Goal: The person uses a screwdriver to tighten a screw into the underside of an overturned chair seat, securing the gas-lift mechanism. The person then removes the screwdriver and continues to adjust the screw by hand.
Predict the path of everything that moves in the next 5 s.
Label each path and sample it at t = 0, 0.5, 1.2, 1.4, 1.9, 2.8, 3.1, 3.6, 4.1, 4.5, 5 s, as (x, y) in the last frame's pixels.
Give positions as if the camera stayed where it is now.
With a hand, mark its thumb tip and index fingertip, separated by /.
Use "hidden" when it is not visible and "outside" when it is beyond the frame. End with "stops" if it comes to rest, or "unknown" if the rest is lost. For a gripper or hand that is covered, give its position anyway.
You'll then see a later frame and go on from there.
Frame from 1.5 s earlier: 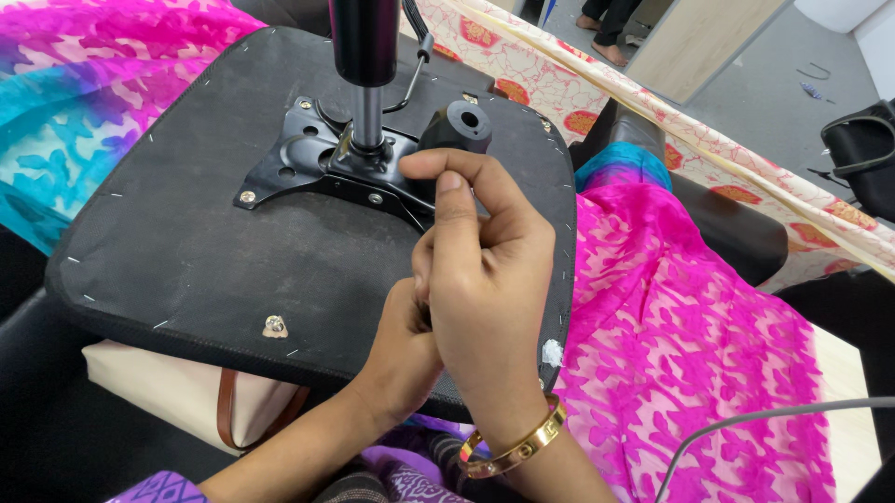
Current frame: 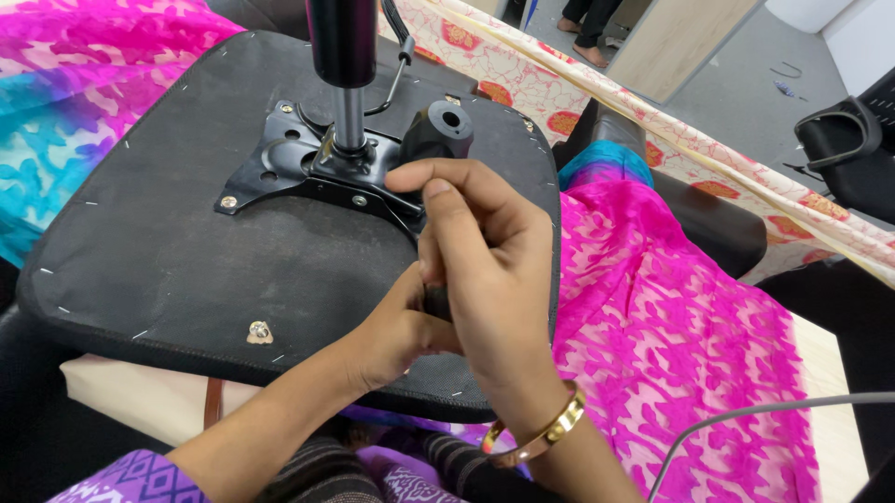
black-handled screwdriver: (436, 300) (437, 340) (427, 323) hidden hidden (458, 290) (488, 316) (443, 305) (435, 304) (437, 302) (424, 313)
left hand: (466, 344)/(473, 299) (491, 361)/(475, 334) (469, 349)/(465, 326) (446, 345)/(475, 269) (464, 380)/(465, 357) (488, 336)/(499, 299) (488, 370)/(496, 323) (491, 310)/(473, 298) (483, 313)/(468, 307) (478, 342)/(479, 299) (478, 327)/(465, 313)
right hand: (432, 178)/(394, 178) (428, 212)/(387, 237) (463, 198)/(422, 216) (452, 197)/(417, 216) (367, 277)/(347, 293) (470, 180)/(450, 197) (436, 252)/(399, 264) (454, 173)/(422, 197) (451, 174)/(417, 200) (396, 216)/(376, 233) (404, 167)/(382, 185)

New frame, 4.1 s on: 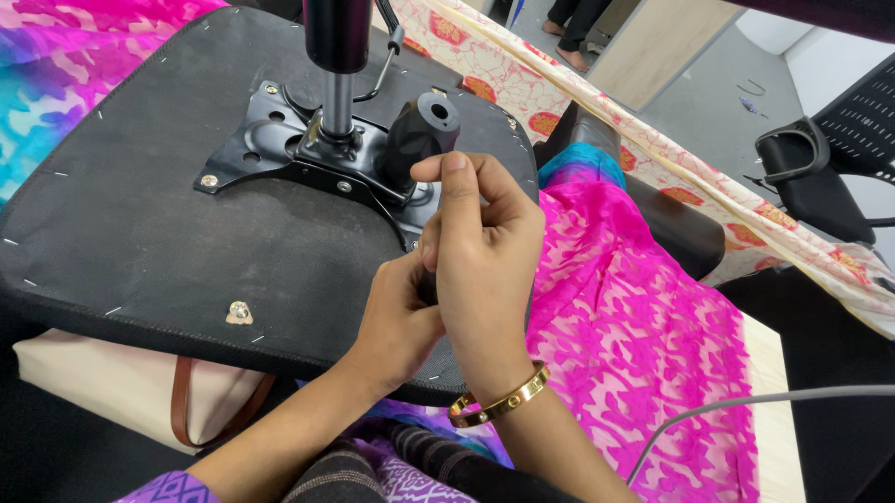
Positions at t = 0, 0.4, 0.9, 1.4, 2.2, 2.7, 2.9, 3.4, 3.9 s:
black-handled screwdriver: (427, 288) (429, 285) (417, 295) (419, 299) (433, 318) (434, 293) (432, 276) (433, 280) (409, 277)
left hand: (470, 300)/(456, 294) (464, 327)/(467, 287) (466, 312)/(453, 299) (467, 321)/(456, 319) (449, 342)/(441, 275) (433, 335)/(427, 286) (433, 324)/(431, 282) (423, 327)/(431, 286) (431, 316)/(427, 276)
right hand: (453, 160)/(418, 184) (400, 196)/(377, 213) (410, 149)/(386, 166) (438, 166)/(415, 176) (433, 217)/(398, 216) (419, 317)/(416, 232) (410, 293)/(421, 213) (420, 301)/(422, 217) (420, 301)/(394, 216)

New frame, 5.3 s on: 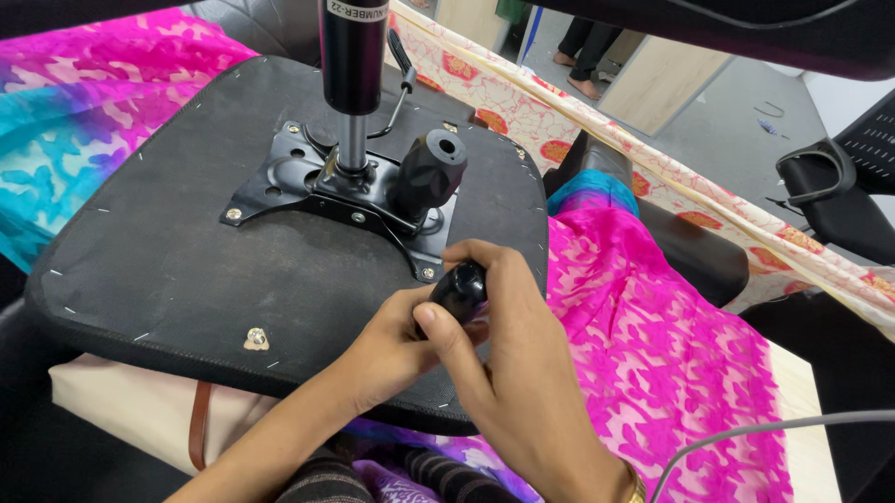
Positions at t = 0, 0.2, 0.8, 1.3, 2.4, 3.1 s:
black-handled screwdriver: (450, 298) (412, 319) (431, 298) (454, 295) (624, 276) (533, 272)
left hand: (466, 339)/(479, 314) (450, 349)/(449, 345) (458, 328)/(462, 295) (471, 323)/(464, 330) (398, 374)/(402, 357) (392, 369)/(398, 351)
right hand: (425, 307)/(454, 246) (407, 348)/(395, 276) (400, 313)/(426, 258) (415, 303)/(464, 256) (644, 271)/(708, 230) (523, 254)/(577, 212)

